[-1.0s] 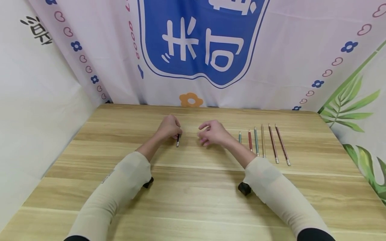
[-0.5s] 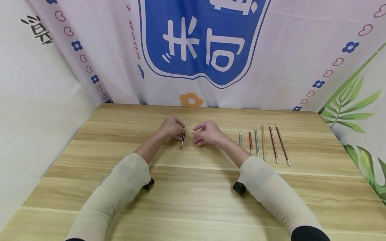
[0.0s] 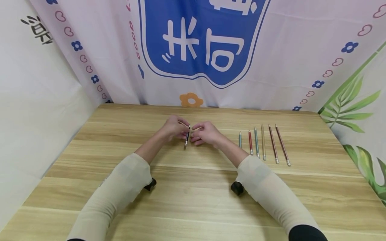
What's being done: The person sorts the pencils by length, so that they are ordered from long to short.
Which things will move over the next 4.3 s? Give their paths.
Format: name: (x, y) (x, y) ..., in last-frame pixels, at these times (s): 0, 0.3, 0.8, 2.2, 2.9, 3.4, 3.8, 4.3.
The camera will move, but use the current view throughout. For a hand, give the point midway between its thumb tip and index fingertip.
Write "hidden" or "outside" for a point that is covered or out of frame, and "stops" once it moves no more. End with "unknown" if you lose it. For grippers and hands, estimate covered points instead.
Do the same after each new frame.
short dark pencil: (188, 137) (191, 137) (197, 137) (217, 136) (226, 137) (230, 139) (232, 140) (233, 141)
left hand: (184, 129) (188, 129) (194, 128) (214, 127) (222, 129) (227, 132) (228, 133) (229, 134)
right hand: (187, 132) (190, 131) (198, 131) (216, 129) (226, 129) (234, 128) (240, 127) (245, 127)

